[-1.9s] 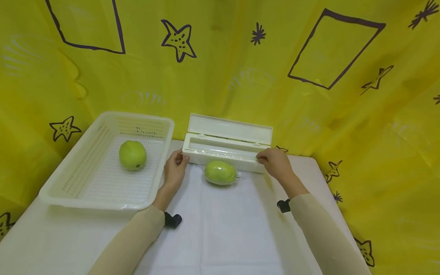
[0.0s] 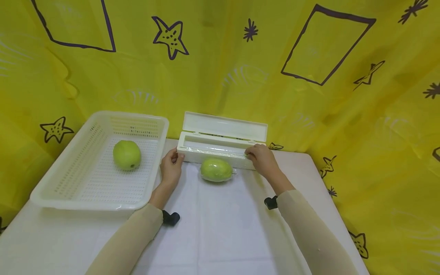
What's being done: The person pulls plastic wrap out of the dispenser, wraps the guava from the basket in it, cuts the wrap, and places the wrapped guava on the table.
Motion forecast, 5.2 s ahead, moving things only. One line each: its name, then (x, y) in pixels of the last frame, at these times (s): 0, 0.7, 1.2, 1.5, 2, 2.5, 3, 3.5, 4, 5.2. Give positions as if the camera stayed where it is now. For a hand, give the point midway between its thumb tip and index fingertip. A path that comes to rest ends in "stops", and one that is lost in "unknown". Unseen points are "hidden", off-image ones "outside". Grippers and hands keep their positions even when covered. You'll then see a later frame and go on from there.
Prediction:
green guava: (217, 170) (217, 170) (217, 170) (217, 170) (217, 170) (217, 170) (217, 170) (217, 170) (217, 170) (213, 178)
right hand: (250, 156) (232, 154) (182, 146) (183, 147) (197, 170) (191, 153) (184, 144) (184, 145) (193, 155) (217, 164)

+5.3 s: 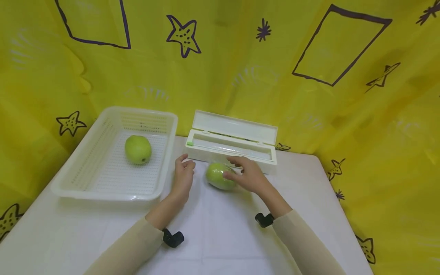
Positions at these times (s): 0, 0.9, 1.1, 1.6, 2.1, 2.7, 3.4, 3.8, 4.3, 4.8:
green guava: (221, 176) (223, 176) (224, 177) (224, 173) (224, 171) (221, 166) (219, 172) stops
left hand: (194, 157) (224, 167) (226, 167) (223, 168) (227, 170) (221, 164) (223, 174) (222, 178) (223, 174) (223, 179)
right hand: (227, 167) (237, 182) (234, 186) (230, 189) (234, 179) (216, 185) (243, 164) (235, 165) (234, 162) (237, 169)

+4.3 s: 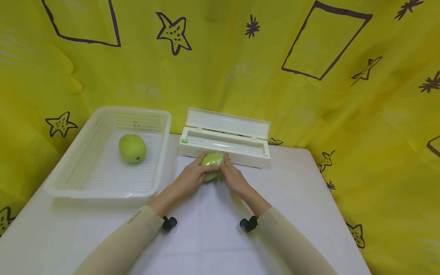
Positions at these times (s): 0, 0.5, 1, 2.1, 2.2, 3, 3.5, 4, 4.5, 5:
green guava: (212, 166) (214, 169) (213, 169) (214, 171) (214, 171) (212, 171) (219, 175) (223, 178) stops
left hand: (217, 170) (217, 175) (216, 176) (216, 178) (216, 179) (212, 165) (210, 174) (219, 168) (225, 163) (225, 164)
right hand: (227, 157) (231, 164) (231, 166) (232, 169) (232, 166) (218, 173) (224, 175) stops

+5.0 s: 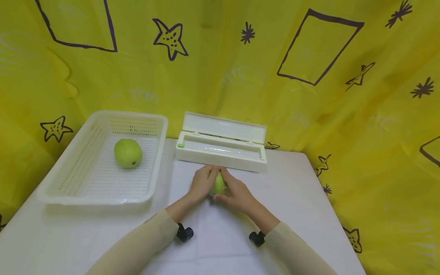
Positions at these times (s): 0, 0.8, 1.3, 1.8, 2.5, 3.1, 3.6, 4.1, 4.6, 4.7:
green guava: (218, 184) (215, 185) (214, 183) (211, 194) (222, 195) (241, 190) (256, 190) (263, 193) (274, 192) (275, 192)
left hand: (222, 168) (221, 170) (216, 166) (211, 181) (217, 184) (237, 185) (251, 187) (262, 191) (273, 190) (274, 190)
right hand: (221, 182) (219, 183) (222, 184) (229, 188) (230, 192) (250, 190) (266, 190) (277, 194) (288, 190) (289, 189)

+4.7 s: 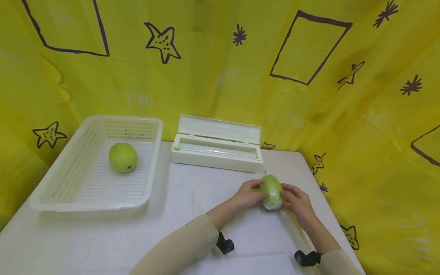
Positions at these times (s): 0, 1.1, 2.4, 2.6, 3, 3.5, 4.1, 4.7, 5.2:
left hand: (270, 190) (276, 192) (254, 186) (237, 180) (182, 160) (179, 147) (197, 146) (193, 146) (191, 147)
right hand: (285, 188) (292, 185) (290, 184) (285, 179) (259, 170) (247, 154) (248, 154) (245, 152) (243, 149)

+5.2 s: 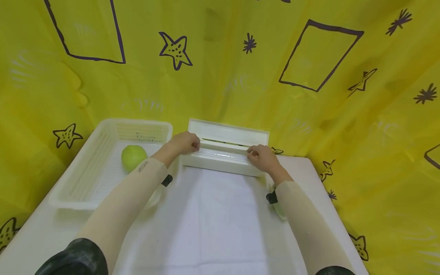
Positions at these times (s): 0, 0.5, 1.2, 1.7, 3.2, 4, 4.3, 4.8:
clear plastic wrap: (223, 154) (227, 153) (226, 155) (227, 155) (230, 147) (231, 147) (231, 146) (232, 143)
left hand: (199, 150) (201, 143) (201, 142) (199, 144) (200, 133) (199, 127) (198, 125) (201, 120)
right hand: (251, 154) (253, 153) (256, 153) (258, 153) (269, 143) (275, 137) (277, 136) (283, 133)

